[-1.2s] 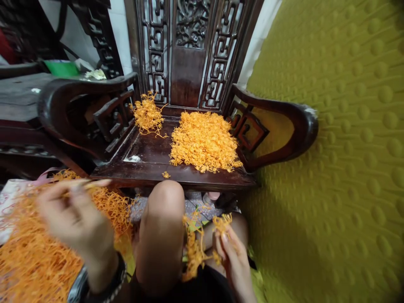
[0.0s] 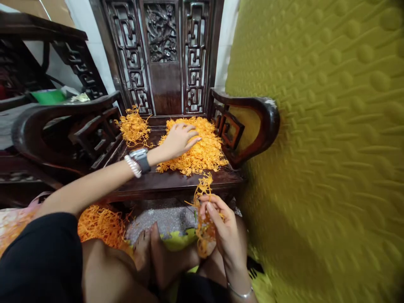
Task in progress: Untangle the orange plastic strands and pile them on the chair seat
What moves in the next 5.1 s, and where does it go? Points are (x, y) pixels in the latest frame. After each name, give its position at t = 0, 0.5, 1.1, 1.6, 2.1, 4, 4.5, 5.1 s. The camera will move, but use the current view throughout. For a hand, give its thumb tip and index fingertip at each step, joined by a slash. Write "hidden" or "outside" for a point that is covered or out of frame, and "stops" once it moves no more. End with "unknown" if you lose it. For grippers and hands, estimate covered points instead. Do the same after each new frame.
tangled bunch of orange plastic strands: (204, 215) (194, 223) (199, 260) (198, 242) (198, 226) (194, 217) (196, 238) (209, 264)
left hand: (199, 140)/(197, 137) (207, 190)/(186, 196) (220, 202)/(190, 212) unknown
right hand: (207, 204)/(200, 199) (218, 201)/(192, 210) (240, 238)/(210, 247) unknown

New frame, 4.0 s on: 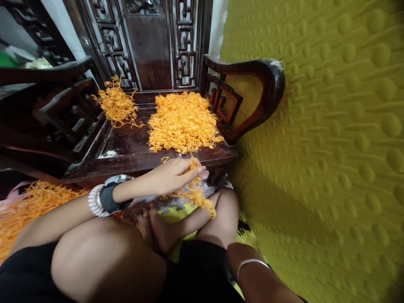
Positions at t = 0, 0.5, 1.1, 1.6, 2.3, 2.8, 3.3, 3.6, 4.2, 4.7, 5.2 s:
tangled bunch of orange plastic strands: (196, 192) (200, 211) (214, 232) (218, 228) (198, 226) (197, 231) (198, 198) (190, 211) (168, 221) (191, 222) (211, 202)
left hand: (204, 171)/(198, 180) (210, 192)/(209, 189) (193, 170)/(178, 185) (183, 155)/(192, 170) (193, 149)/(184, 167) (165, 110)/(171, 104) (218, 156)/(228, 145) (204, 173)/(207, 178) (160, 178)/(153, 189) (184, 160)/(176, 167) (227, 172)/(213, 168)

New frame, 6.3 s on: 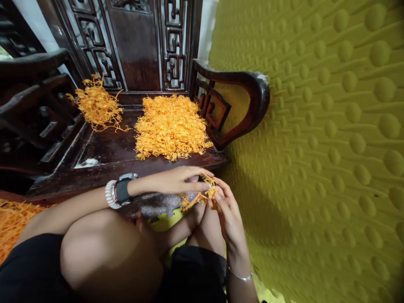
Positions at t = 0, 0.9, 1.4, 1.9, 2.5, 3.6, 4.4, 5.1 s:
tangled bunch of orange plastic strands: (203, 194) (209, 245) (216, 247) (206, 233) (196, 219) (189, 202) (195, 220) (202, 245)
left hand: (206, 184)/(214, 174) (193, 225)/(178, 234) (195, 247)/(175, 248) (168, 125)/(163, 127) (210, 215)/(213, 195) (194, 176)/(192, 183) (194, 182)/(190, 185) (139, 94)/(143, 115)
right hand: (215, 190)/(214, 179) (210, 208)/(210, 221) (224, 234)/(226, 241) unknown

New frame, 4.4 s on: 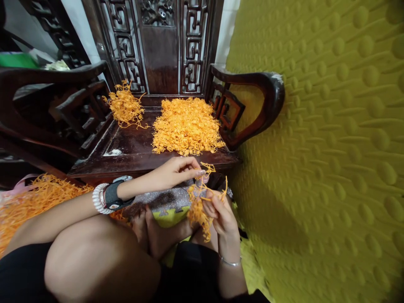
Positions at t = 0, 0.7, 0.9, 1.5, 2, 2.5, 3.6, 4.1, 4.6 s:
tangled bunch of orange plastic strands: (202, 206) (208, 233) (221, 204) (219, 185) (218, 189) (208, 215) (224, 188) (225, 182) (222, 174)
left hand: (203, 171)/(199, 175) (161, 94)/(163, 112) (177, 104)/(173, 107) (217, 175)/(211, 182) (207, 149)/(201, 158) (169, 104)/(168, 115) (207, 180)/(197, 180) (217, 191)/(227, 164) (210, 170)/(214, 136)
right hand: (212, 193)/(213, 207) (220, 215)/(218, 235) (227, 198)/(221, 215) (224, 181)/(221, 187) (212, 194)/(208, 196) (224, 212)/(219, 222) (245, 196)/(247, 177) (247, 189)/(262, 184) (300, 232)/(250, 240)

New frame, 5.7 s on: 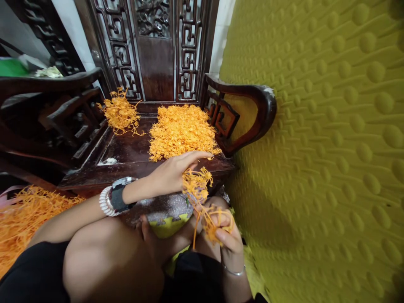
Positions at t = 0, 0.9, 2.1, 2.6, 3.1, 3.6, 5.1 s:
tangled bunch of orange plastic strands: (203, 200) (209, 202) (259, 210) (228, 193) (222, 192) (197, 198) (273, 227)
left hand: (200, 177)/(211, 158) (212, 208)/(212, 195) (167, 156)/(167, 167) (169, 137)/(162, 123) (208, 169)/(216, 163) (194, 174)/(190, 176) (210, 217)/(220, 215)
right hand: (219, 232)/(215, 238) (211, 210)/(207, 212) (278, 219)/(273, 229) (234, 198)/(225, 209) (225, 197)/(218, 209) (201, 205)/(196, 213) (280, 218)/(257, 241)

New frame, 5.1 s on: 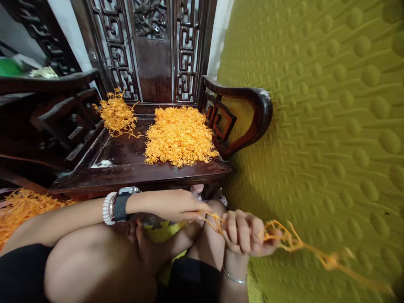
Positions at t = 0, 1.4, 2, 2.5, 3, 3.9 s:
tangled bunch of orange plastic strands: (268, 234) (205, 240) (223, 259) (195, 250) (263, 258) (219, 216)
left hand: (204, 223)/(215, 220) (196, 190)/(206, 187) (183, 230)/(168, 213) (176, 277)/(164, 236) unknown
right hand: (275, 224)/(252, 248) (202, 193)/(200, 191) (203, 232)/(227, 248) (209, 275)/(235, 292) (266, 258)/(283, 289) (226, 204)/(214, 201)

